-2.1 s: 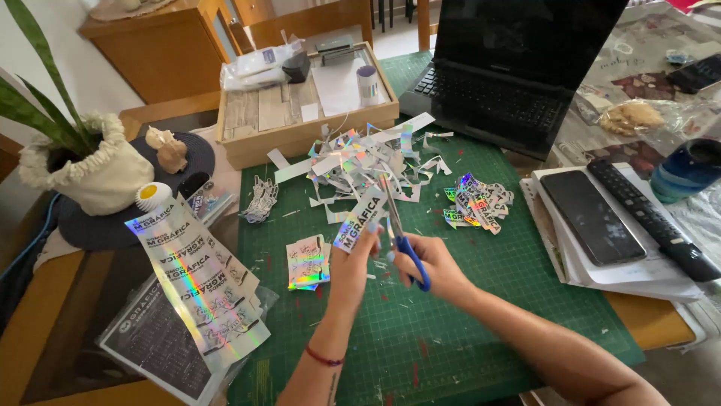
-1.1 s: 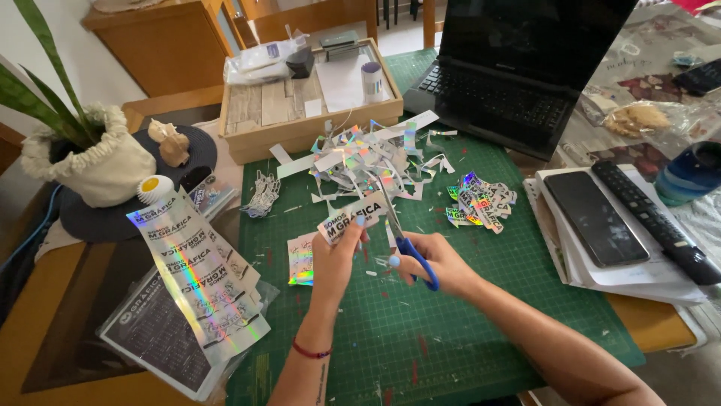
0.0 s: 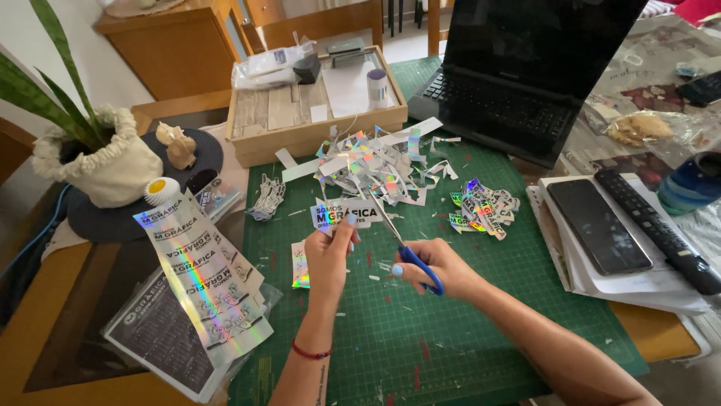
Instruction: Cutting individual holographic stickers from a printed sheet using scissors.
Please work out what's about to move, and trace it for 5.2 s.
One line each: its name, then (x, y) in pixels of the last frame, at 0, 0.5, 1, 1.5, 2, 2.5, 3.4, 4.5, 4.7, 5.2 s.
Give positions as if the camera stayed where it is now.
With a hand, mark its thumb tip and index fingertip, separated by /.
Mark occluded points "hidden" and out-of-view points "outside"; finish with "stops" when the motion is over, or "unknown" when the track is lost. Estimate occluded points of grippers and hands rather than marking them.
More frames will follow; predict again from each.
holographic logo sticker: (345, 213) (341, 212) (348, 215) (349, 215) (356, 211) (356, 212) (358, 215) (366, 221) (366, 221) (373, 224)
left hand: (353, 223)/(357, 249) (346, 217)/(351, 242) (350, 221)/(351, 246) (355, 219)/(355, 247) (360, 224)/(357, 235) (351, 223)/(355, 236) (353, 223)/(358, 235) (362, 228)/(363, 244) (362, 227)/(364, 242) (365, 232)/(365, 248)
right hand: (390, 270)/(402, 277) (392, 274)/(402, 282) (390, 279)/(398, 281) (389, 274)/(400, 279) (392, 270)/(401, 276) (383, 286)/(392, 286) stops

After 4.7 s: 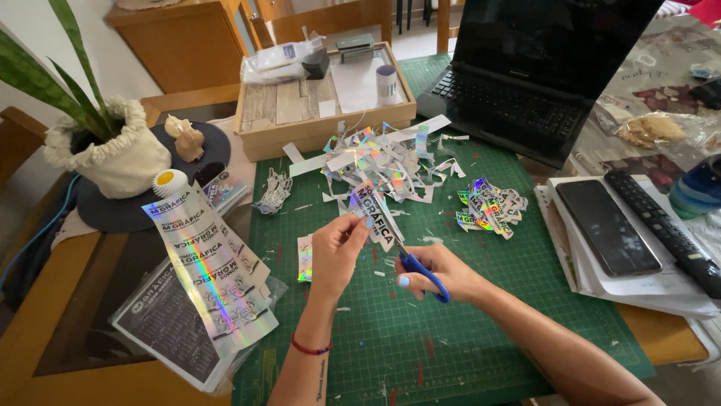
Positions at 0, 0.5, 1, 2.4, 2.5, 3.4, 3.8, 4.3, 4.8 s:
holographic logo sticker: (373, 217) (380, 220) (385, 221) (384, 224) (382, 225) (391, 226) (392, 226) (381, 230) (379, 229)
left hand: (369, 222)/(370, 238) (371, 228)/(372, 243) (377, 231)/(377, 243) (382, 233)/(382, 245) (377, 234)/(377, 247) (388, 238)/(389, 250) (389, 239)/(389, 252) (378, 238)/(378, 250) (375, 240)/(375, 250)

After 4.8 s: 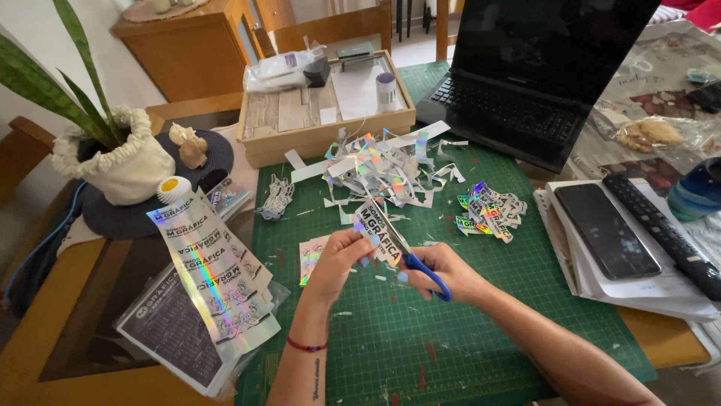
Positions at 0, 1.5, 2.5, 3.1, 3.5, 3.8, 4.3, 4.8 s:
holographic logo sticker: (379, 233) (385, 240) (369, 235) (378, 231) (359, 231) (366, 235) (381, 240) (371, 234)
left hand: (375, 244)/(375, 255) (382, 234)/(385, 246) (361, 217)/(374, 224) (413, 245)/(402, 229) (370, 229)/(379, 238) (379, 226)/(385, 242) (390, 235)/(401, 247) (389, 227)/(395, 240)
right hand: (398, 277)/(408, 284) (394, 274)/(406, 283) (395, 271)/(403, 277) (397, 268)/(405, 275) (389, 279)/(399, 283) (390, 278)/(393, 281) (390, 269)/(393, 279) (395, 271)/(400, 280)

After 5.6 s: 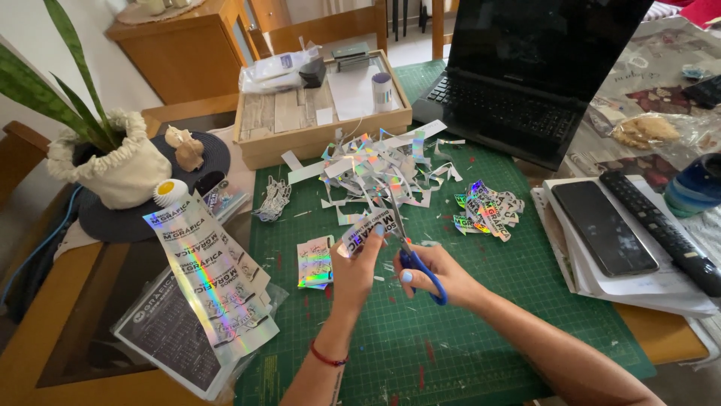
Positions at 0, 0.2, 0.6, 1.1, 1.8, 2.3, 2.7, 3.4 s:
blue-handled scissors: (408, 248) (408, 248) (409, 247) (409, 245) (407, 241) (428, 223) (442, 212) (500, 185)
holographic logo sticker: (365, 232) (365, 232) (364, 231) (364, 229) (364, 226) (381, 234) (402, 228) (493, 209)
left hand: (380, 231)/(386, 238) (378, 236)/(383, 244) (378, 231)/(383, 239) (378, 231)/(382, 244) (377, 229)/(382, 234) (391, 245)/(388, 249) (388, 238)/(389, 232) (353, 270)/(357, 266)
right hand: (393, 276)/(396, 279) (394, 275)/(398, 279) (395, 274)/(401, 280) (395, 274)/(403, 279) (395, 265)/(403, 272) (409, 241)/(408, 242) (421, 233)/(421, 232) (526, 185)/(521, 188)

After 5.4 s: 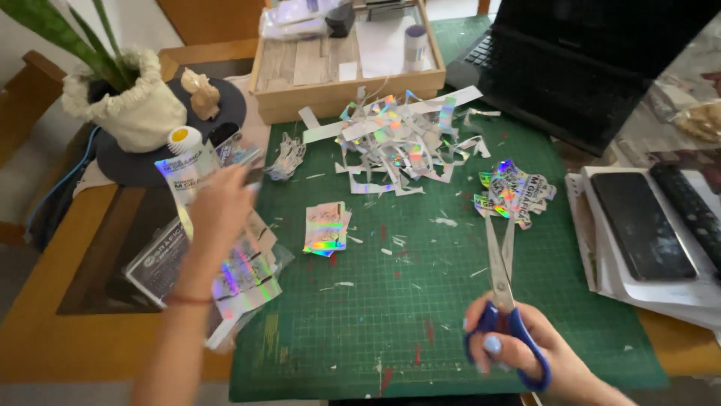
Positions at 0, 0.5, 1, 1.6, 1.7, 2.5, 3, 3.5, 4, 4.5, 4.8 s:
blue-handled scissors: (502, 302) hidden hidden (499, 227) (521, 232) (507, 223) (439, 303) (445, 290) (447, 293) (447, 294) (449, 285)
holographic sticker sheet: (229, 254) (229, 254) (223, 222) (184, 234) (166, 238) (350, 267) (320, 264) (336, 266) (338, 270) (344, 276) (357, 280)
left hand: (239, 194)/(243, 188) (183, 235)/(170, 217) (199, 230)/(182, 215) (174, 237)/(179, 248) (156, 237)/(165, 248) (356, 277)/(370, 266) (340, 254)/(329, 236) (359, 264)/(360, 254) (361, 268)/(381, 266) (367, 271)/(361, 250) (383, 280)/(372, 258)

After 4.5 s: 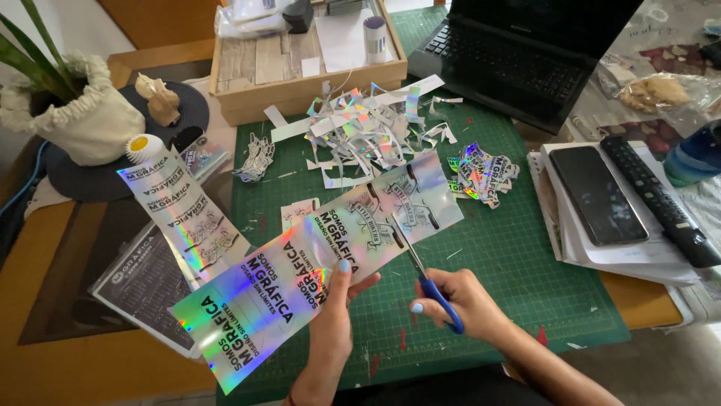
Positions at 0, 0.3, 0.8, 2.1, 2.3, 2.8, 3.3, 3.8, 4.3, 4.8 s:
blue-handled scissors: (424, 277) (425, 269) (429, 266) (453, 232) (450, 239) (413, 287) (422, 275) (429, 267) (444, 247) (413, 298)
holographic sticker sheet: (320, 266) (334, 270) (340, 276) (341, 263) (318, 260) (325, 266) (339, 266) (344, 277) (354, 268) (328, 237)
left hand: (344, 262)/(338, 243) (361, 270)/(350, 250) (365, 274)/(356, 258) (363, 278)/(377, 279) (341, 267)/(363, 282) (347, 265)/(370, 288) (367, 271)/(389, 297) (382, 275)/(398, 299) (386, 279)/(398, 298) (340, 260)/(358, 287)
right hand: (410, 304)/(425, 308) (410, 294)/(420, 300) (413, 282)/(423, 293) (437, 260)/(437, 267) (433, 269)/(430, 269) (399, 319)/(414, 312) (405, 303)/(418, 304) (413, 286)/(420, 293) (430, 270)/(426, 272) (404, 332)/(414, 319)

